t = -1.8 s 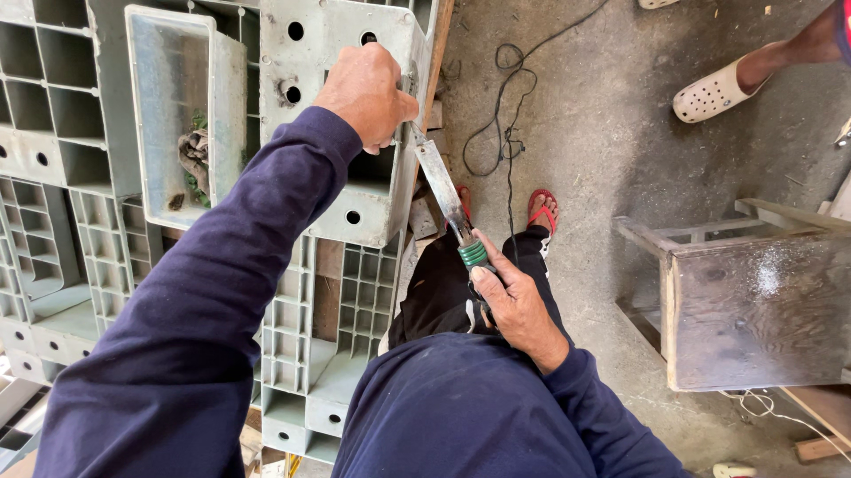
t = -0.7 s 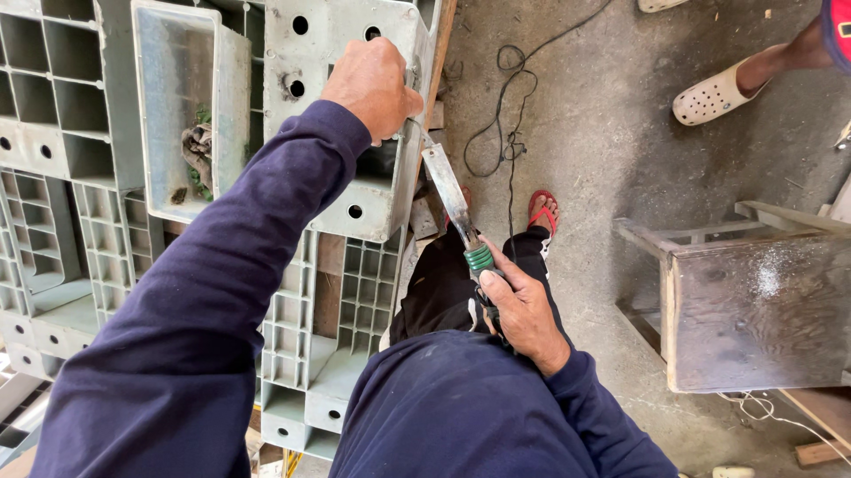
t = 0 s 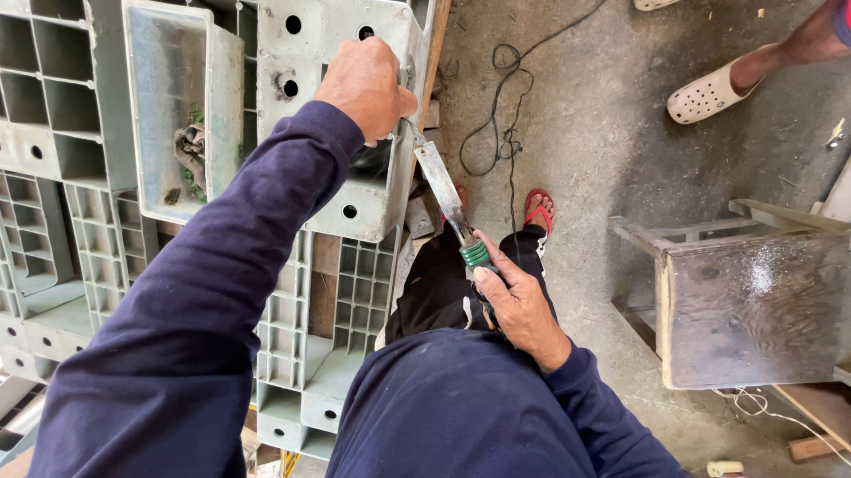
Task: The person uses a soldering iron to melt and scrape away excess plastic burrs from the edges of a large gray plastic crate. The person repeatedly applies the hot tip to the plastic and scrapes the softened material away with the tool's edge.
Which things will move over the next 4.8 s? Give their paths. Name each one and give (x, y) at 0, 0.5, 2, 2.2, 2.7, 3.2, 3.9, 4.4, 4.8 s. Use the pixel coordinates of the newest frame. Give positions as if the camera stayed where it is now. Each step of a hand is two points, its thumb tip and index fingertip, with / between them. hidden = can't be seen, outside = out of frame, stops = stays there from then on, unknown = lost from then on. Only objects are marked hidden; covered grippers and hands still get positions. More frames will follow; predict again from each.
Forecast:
soldering iron with green handle: (467, 239) (466, 236) (469, 243) (469, 246) (470, 244) (491, 228) (512, 206) (484, 223) (463, 238)
left hand: (410, 96)/(387, 102) (409, 94)/(386, 103) (409, 93)/(384, 103) (411, 96)/(386, 105) (410, 96)/(384, 104) (420, 95)/(395, 91) (430, 88)/(400, 92) (419, 94)/(394, 96) (407, 94)/(383, 98)
right hand: (480, 276)/(477, 238) (478, 274)/(476, 234) (481, 276)/(475, 238) (484, 281)/(476, 245) (483, 278)/(475, 241) (510, 262)/(499, 224) (537, 235)/(520, 199) (498, 258)/(493, 219) (473, 272)/(472, 237)

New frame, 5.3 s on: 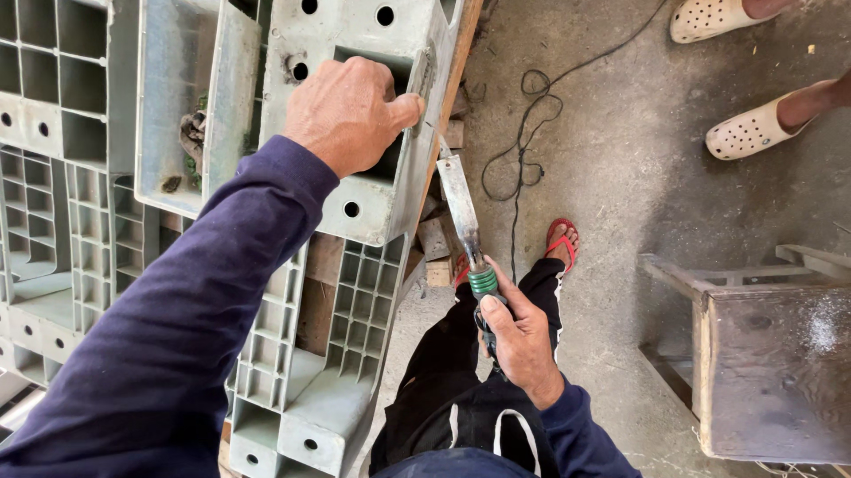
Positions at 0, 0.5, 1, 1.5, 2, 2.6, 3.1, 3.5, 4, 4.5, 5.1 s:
left hand: (411, 102)/(376, 117) (408, 102)/(382, 112) (416, 102)/(391, 109) (413, 103)/(385, 114) (410, 102)/(385, 112) (418, 106)/(393, 107) (423, 106)/(394, 101) (421, 107)/(394, 106) (415, 101)/(397, 111) stops
right hand: (488, 301)/(485, 263) (485, 299)/(480, 260) (485, 298)/(482, 257) (479, 300)/(476, 257) (475, 300)/(477, 258) (470, 305)/(475, 260) (472, 307)/(480, 261) (469, 310)/(477, 263) (483, 295)/(488, 248) (484, 301)/(485, 258) (483, 310)/(483, 266)

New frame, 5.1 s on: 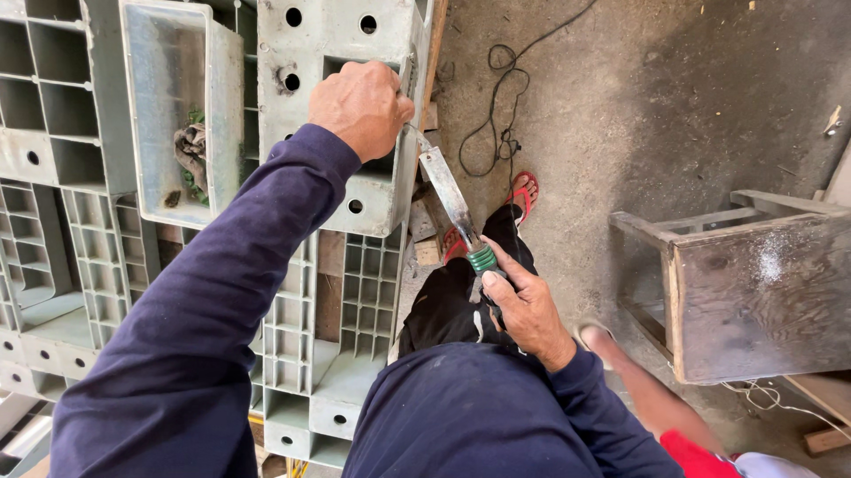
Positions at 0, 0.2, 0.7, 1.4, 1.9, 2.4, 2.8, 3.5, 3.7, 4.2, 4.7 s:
soldering iron with green handle: (473, 243) (474, 242) (471, 242) (468, 242) (468, 242) (468, 242) (504, 238) (506, 219) stops
right hand: (487, 279)/(481, 241) (488, 277)/(481, 241) (485, 278)/(481, 239) (482, 277)/(479, 238) (482, 279)/(480, 239) (479, 276)/(478, 236) (517, 274)/(522, 228) (527, 259)/(519, 209) (527, 259)/(516, 210) (528, 257)/(513, 206) (527, 253)/(513, 201)

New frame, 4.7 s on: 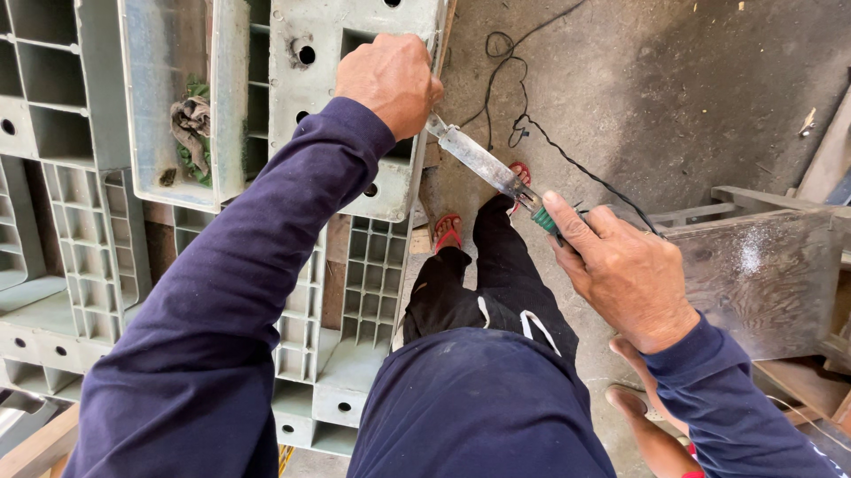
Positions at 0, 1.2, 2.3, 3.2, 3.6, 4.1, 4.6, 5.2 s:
soldering iron with green handle: (535, 206) (477, 237) (471, 217) (476, 211) (477, 215) (480, 227) (497, 231) (522, 196)
left hand: (433, 84)/(409, 92) (429, 98)/(429, 66) (429, 98)/(430, 61) (422, 92)/(429, 58) (412, 94)/(430, 58) (419, 93)/(428, 58) (411, 86)/(426, 59) (404, 83)/(423, 59)
right hand: (553, 244)/(545, 191) (504, 261)/(472, 255) (496, 238)/(463, 229) (500, 225)/(465, 223) (502, 229)/(466, 225) (506, 241)/(472, 238) (515, 254)/(493, 239) (539, 221)/(535, 205)

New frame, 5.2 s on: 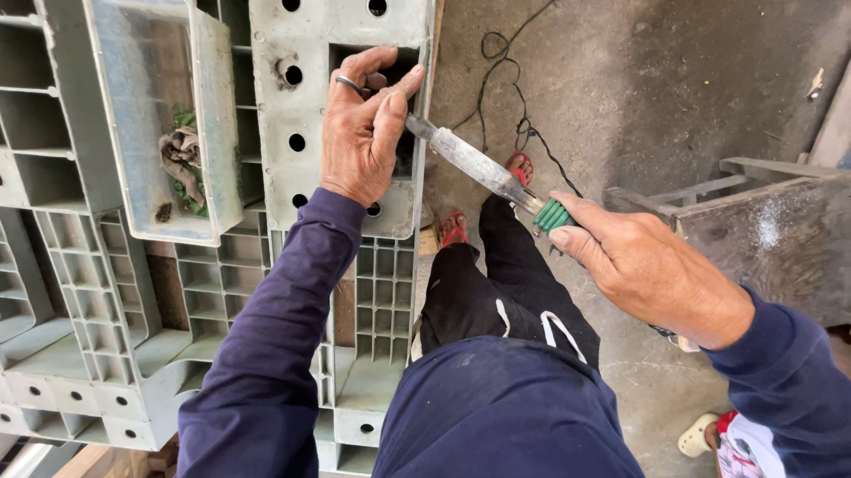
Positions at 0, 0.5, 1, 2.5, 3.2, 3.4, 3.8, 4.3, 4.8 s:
soldering iron with green handle: (537, 207) (533, 231) (489, 246) (489, 220) (493, 210) (493, 212) (488, 197) (490, 189) (493, 200)
left hand: (403, 99)/(420, 71) (409, 94)/(422, 69) (421, 103)/(427, 74) stops
right hand: (559, 235)/(551, 214) (554, 256)/(530, 235) (515, 266)/(485, 255) (517, 235)/(481, 228) (519, 224)/(482, 217) (520, 223)/(481, 220) (514, 214)/(480, 206) (517, 204)/(481, 196) (519, 211)/(482, 204)

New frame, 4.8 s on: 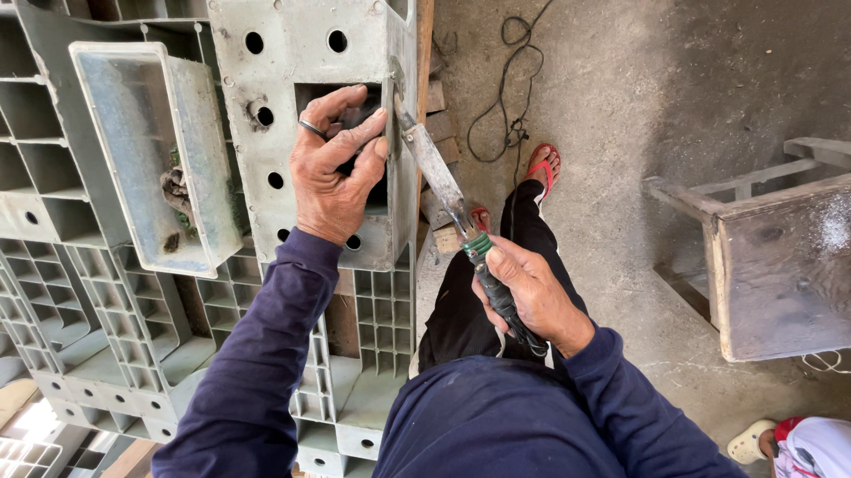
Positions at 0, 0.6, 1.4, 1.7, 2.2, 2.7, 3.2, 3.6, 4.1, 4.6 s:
soldering iron with green handle: (471, 234) (472, 244) (473, 222) (482, 213) (492, 195) (500, 182) (485, 213) (486, 217) (516, 165) (518, 136)
left hand: (386, 144)/(384, 112) (386, 145)/(386, 114) (388, 143)/(385, 112) (387, 145)/(385, 111) (386, 141)/(386, 107) (391, 139)/(388, 104) (389, 137)/(383, 102) (390, 134)/(383, 101) (384, 124)/(381, 93) (388, 113)/(384, 83)
right hand: (494, 249)/(463, 236) (496, 263)/(463, 253) (497, 237)/(467, 240) (505, 229)/(477, 230) (519, 209)/(488, 205) (525, 198)/(497, 190) (507, 228)/(480, 221) (509, 236)/(484, 224) (541, 181)/(517, 167) (539, 146)/(514, 131)

